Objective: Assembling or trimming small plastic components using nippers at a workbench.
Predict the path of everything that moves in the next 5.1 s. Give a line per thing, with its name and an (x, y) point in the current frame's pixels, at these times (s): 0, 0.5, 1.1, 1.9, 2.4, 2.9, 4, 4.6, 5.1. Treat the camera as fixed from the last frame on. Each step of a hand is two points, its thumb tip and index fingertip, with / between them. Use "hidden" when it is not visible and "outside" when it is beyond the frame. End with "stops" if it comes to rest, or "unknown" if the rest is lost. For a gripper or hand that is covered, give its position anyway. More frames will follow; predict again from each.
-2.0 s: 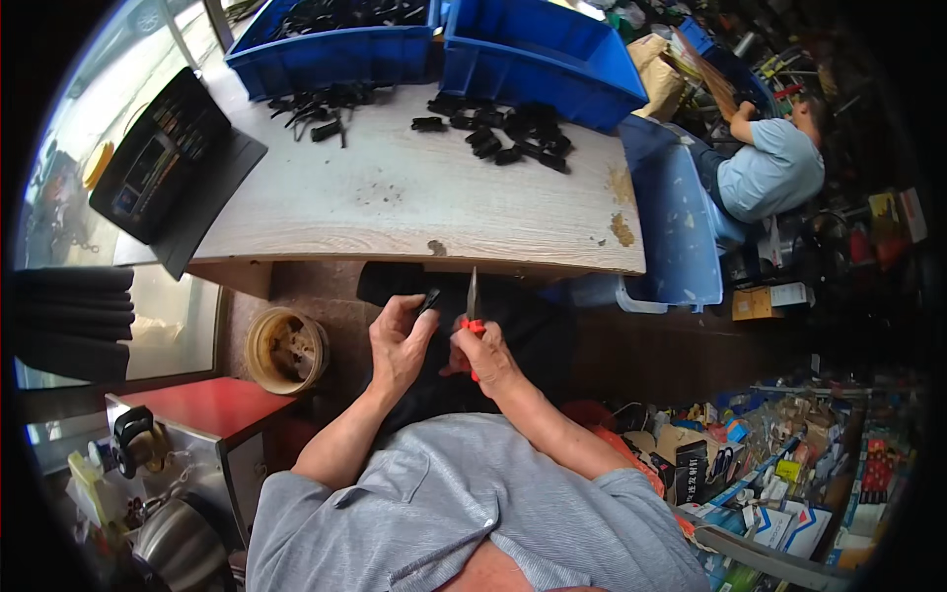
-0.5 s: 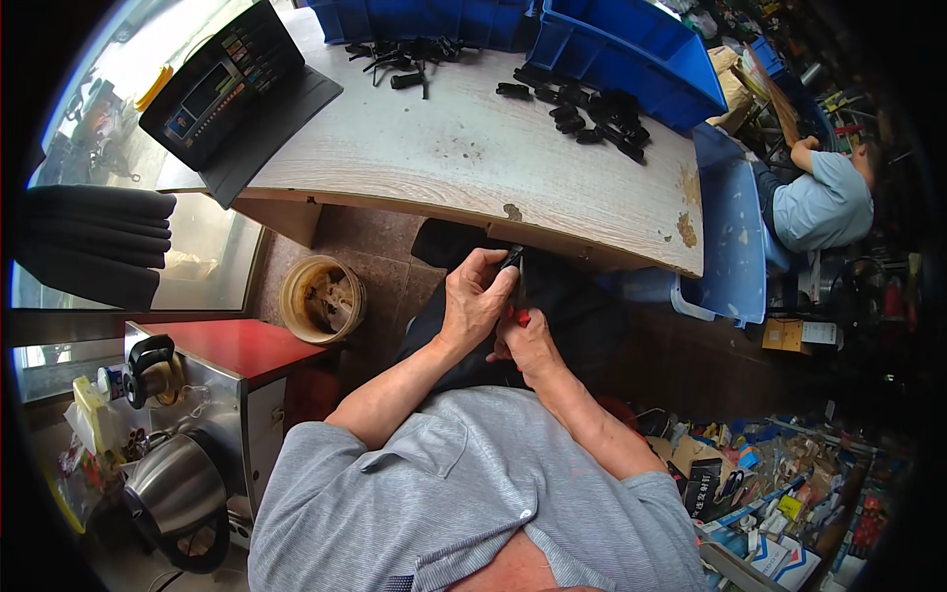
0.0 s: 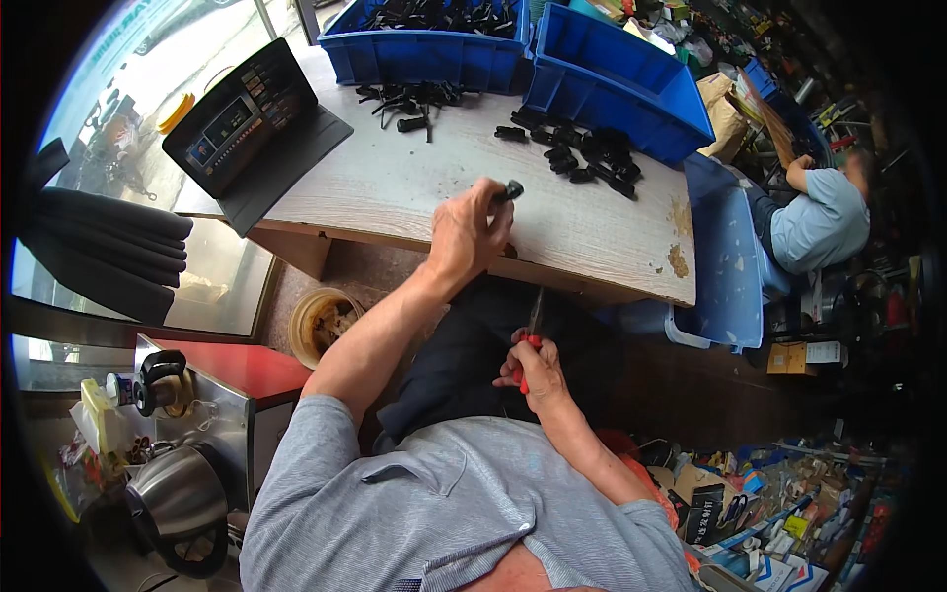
small black plastic part: (509, 192) (527, 116) hidden hidden hidden hidden hidden hidden hidden
small black plastic part: (413, 124) (413, 124) hidden hidden (463, 169) (471, 183) (459, 184) (521, 326) (510, 335)
left hand: (507, 206)/(501, 191) (530, 147)/(524, 124) (417, 139)/(417, 120) (449, 167)/(452, 157) (440, 181)/(453, 177) (452, 187)/(463, 178) (444, 199)/(447, 184) (500, 338)/(515, 323) (500, 339)/(501, 303)

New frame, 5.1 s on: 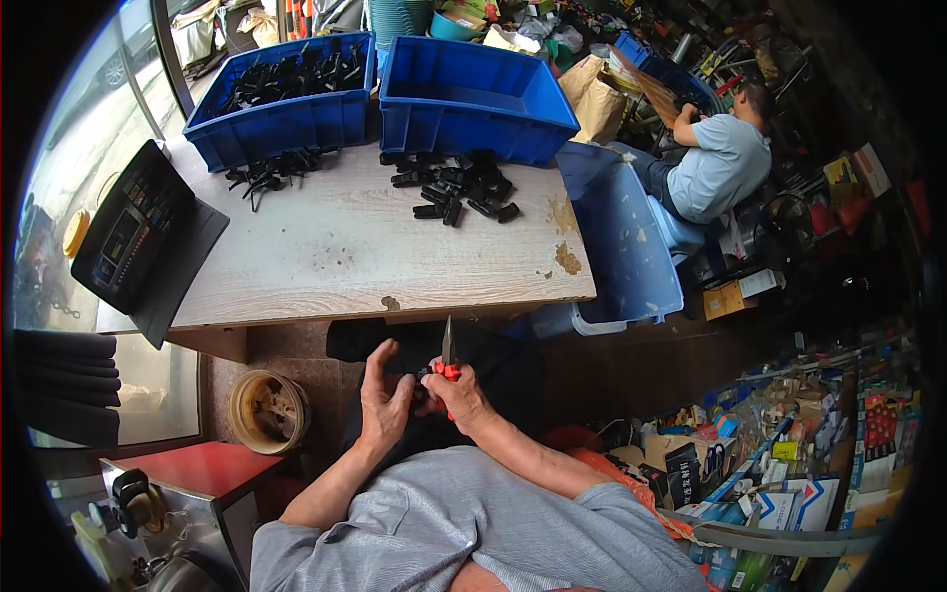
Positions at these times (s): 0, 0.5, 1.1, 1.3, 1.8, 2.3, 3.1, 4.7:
small black plastic part: (420, 379) (421, 380) (418, 390) (418, 386) (421, 396) (419, 377) (406, 349) (411, 326)
left hand: (415, 383)/(405, 349) (412, 372)/(425, 370) (418, 379)/(421, 387) (410, 385)/(414, 388) (420, 386)/(423, 391) (413, 386)/(421, 367) (401, 360)/(399, 349) (409, 334)/(400, 325)
right hand: (427, 378)/(430, 378) (424, 381)/(427, 386) (422, 393)/(424, 398) (420, 391)/(424, 395) (422, 395)/(430, 401) (431, 365)/(437, 374) (428, 368)/(433, 378) (422, 388)/(418, 385)

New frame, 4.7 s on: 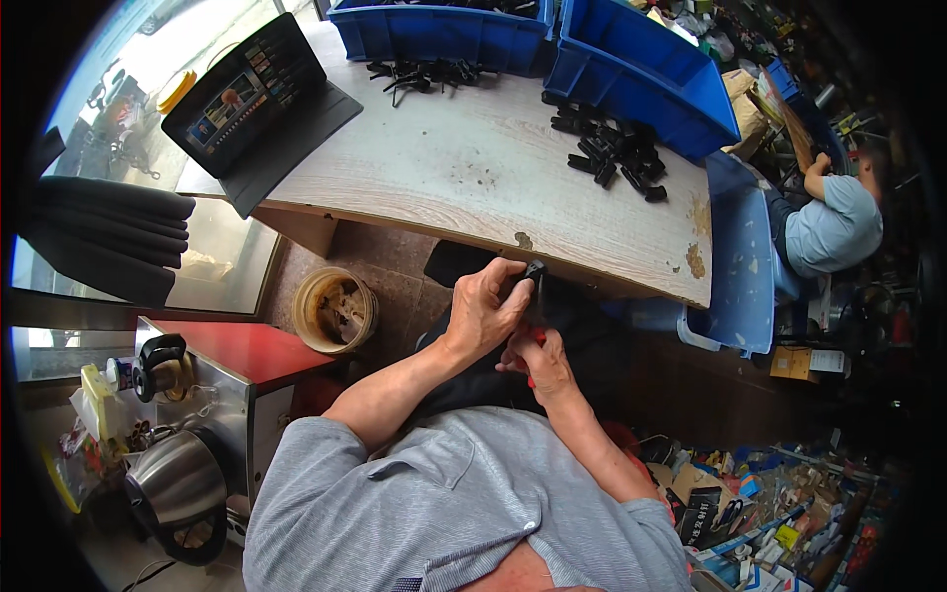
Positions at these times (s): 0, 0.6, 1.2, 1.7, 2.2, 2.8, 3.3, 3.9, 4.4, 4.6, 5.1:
red-handled pliers: (536, 329) (557, 329) (557, 328) (574, 311) (562, 319) (552, 324) (549, 329) (557, 320) (548, 314) (539, 324) (522, 329)
small black plastic part: hidden hidden (422, 91) (536, 286) (533, 318) (529, 329) (524, 333) (520, 334) (504, 296) (500, 275) (512, 275)
left hand: (526, 278)/(519, 267) (417, 96)/(412, 74) (422, 98)/(418, 87) (528, 288)/(529, 275) (524, 310)/(527, 295) (525, 317)/(517, 327) (521, 319)/(521, 327) (516, 353)/(523, 323) (500, 309)/(497, 294) (498, 286)/(496, 272) (507, 284)/(504, 272)
right hand: (515, 336)/(511, 332) (541, 332)/(539, 332) (540, 329)/(537, 329) (553, 312)/(548, 306) (542, 325)/(543, 313) (530, 327)/(533, 323) (526, 327)/(531, 337) (538, 318)/(536, 321) (531, 315)/(525, 326) (521, 333)/(518, 333) (501, 337)/(501, 324)

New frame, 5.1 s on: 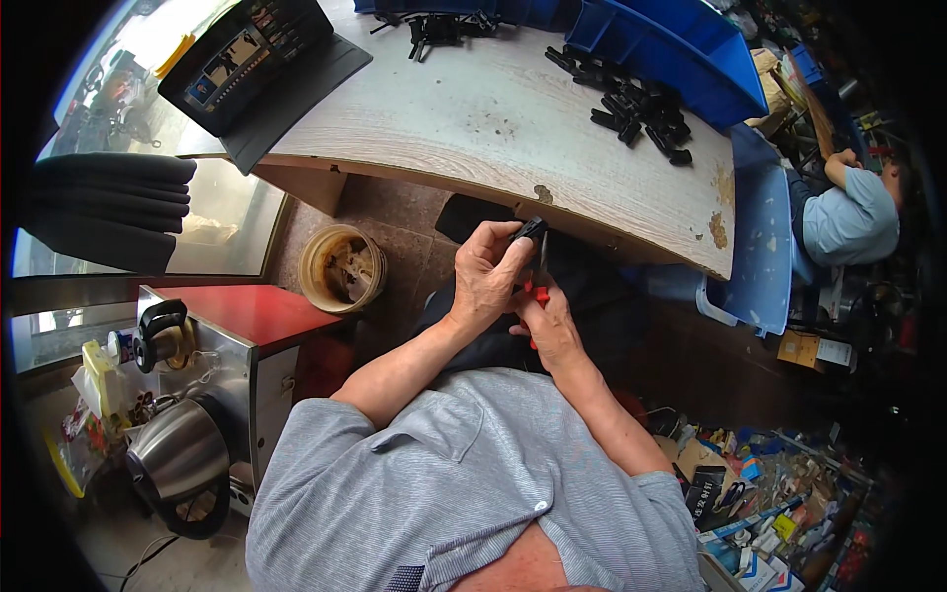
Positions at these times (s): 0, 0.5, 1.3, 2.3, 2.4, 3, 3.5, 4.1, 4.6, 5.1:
red-handled pliers: (539, 289) (539, 293) (560, 292) (556, 299) (557, 298) (563, 301) (572, 302) stops
small black plastic part: (530, 231) (530, 236) (567, 200) (553, 231) (551, 232) (552, 235) (560, 248) (570, 264) stops
left hand: (525, 240)/(522, 228) (530, 247)/(526, 236) (562, 206)/(560, 198) (531, 227)/(553, 236) (529, 227)/(551, 238) (529, 226)/(551, 240) (536, 236)/(551, 250) (548, 248)/(558, 270) (548, 250)/(560, 272) (548, 253)/(558, 258)
right hand: (517, 296)/(516, 283) (516, 300)/(511, 294) (542, 299)/(537, 291) (537, 312)/(533, 323) (539, 313)/(534, 323) (547, 314)/(545, 324) (551, 313)/(547, 317) (552, 304)/(540, 308) stops

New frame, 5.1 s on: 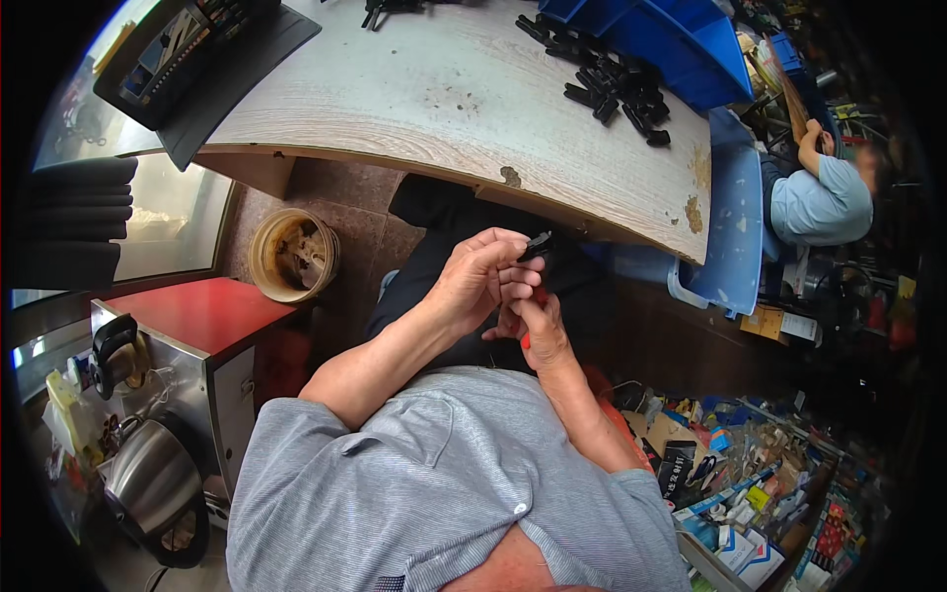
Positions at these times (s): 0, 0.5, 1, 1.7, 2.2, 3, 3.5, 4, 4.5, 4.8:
red-handled pliers: (537, 293) (524, 288) (518, 286) (518, 283) (541, 283) (535, 284) (535, 281) (536, 282) (547, 274) (542, 273)
small black plastic part: (536, 246) (520, 226) (517, 228) (515, 226) (527, 237) hidden hidden hidden hidden hidden
small black plastic part: hidden hidden hidden hidden hidden hidden (373, 1) (374, 15) (520, 269) (515, 275)
left hand: (514, 239)/(524, 243) (512, 234)/(506, 221) (517, 241)/(512, 223) (517, 240)/(513, 229) (503, 229)/(516, 246) (646, 81)/(637, 80) (383, 3)/outside (400, 12)/(377, 4) (516, 289)/(514, 261) (511, 272)/(511, 242)
right hand: (514, 294)/(503, 295) (502, 294)/(498, 286) (496, 294)/(494, 275) (497, 290)/(490, 297) (520, 288)/(511, 292) (519, 284)/(513, 285) (518, 285)/(514, 285) (517, 285)/(514, 287) (525, 273)/(525, 269) (523, 275)/(523, 266)

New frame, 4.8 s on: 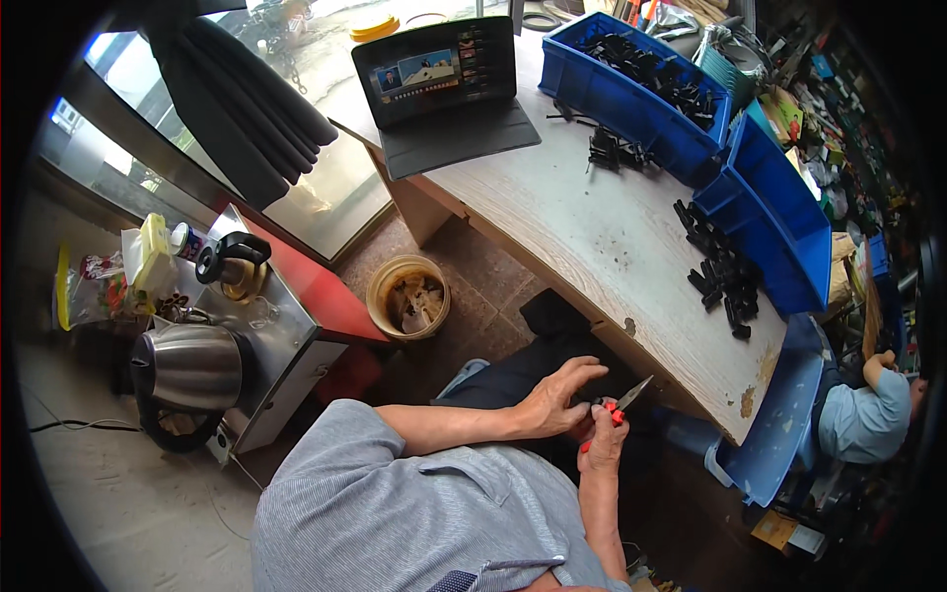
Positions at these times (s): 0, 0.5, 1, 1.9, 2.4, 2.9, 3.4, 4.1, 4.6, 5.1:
red-handled pliers: (614, 410) (609, 410) (606, 408) (614, 407) (604, 407) (615, 400) (586, 403) (576, 403) stops
small black plastic part: (595, 403) (587, 403) (580, 402) (581, 396) (570, 403) (586, 391) (595, 350) (596, 352) stops
left hand: (594, 398)/(606, 375) (585, 387)/(591, 394) (587, 392)/(583, 403) (573, 397)/(590, 388) (557, 419)/(583, 396) (578, 400)/(586, 382) (588, 358)/(593, 346) (592, 360)/(593, 347) (594, 362)/(594, 351) (596, 369)/(596, 356)
right hand: (599, 405)/(602, 399) (590, 407)/(590, 405) (586, 404)/(587, 404) (596, 397)/(591, 405) (591, 395)/(580, 402) (604, 391)/(592, 394) (569, 405)/(565, 397) (558, 407)/(561, 392) (560, 407)/(561, 396) (562, 404)/(556, 404)

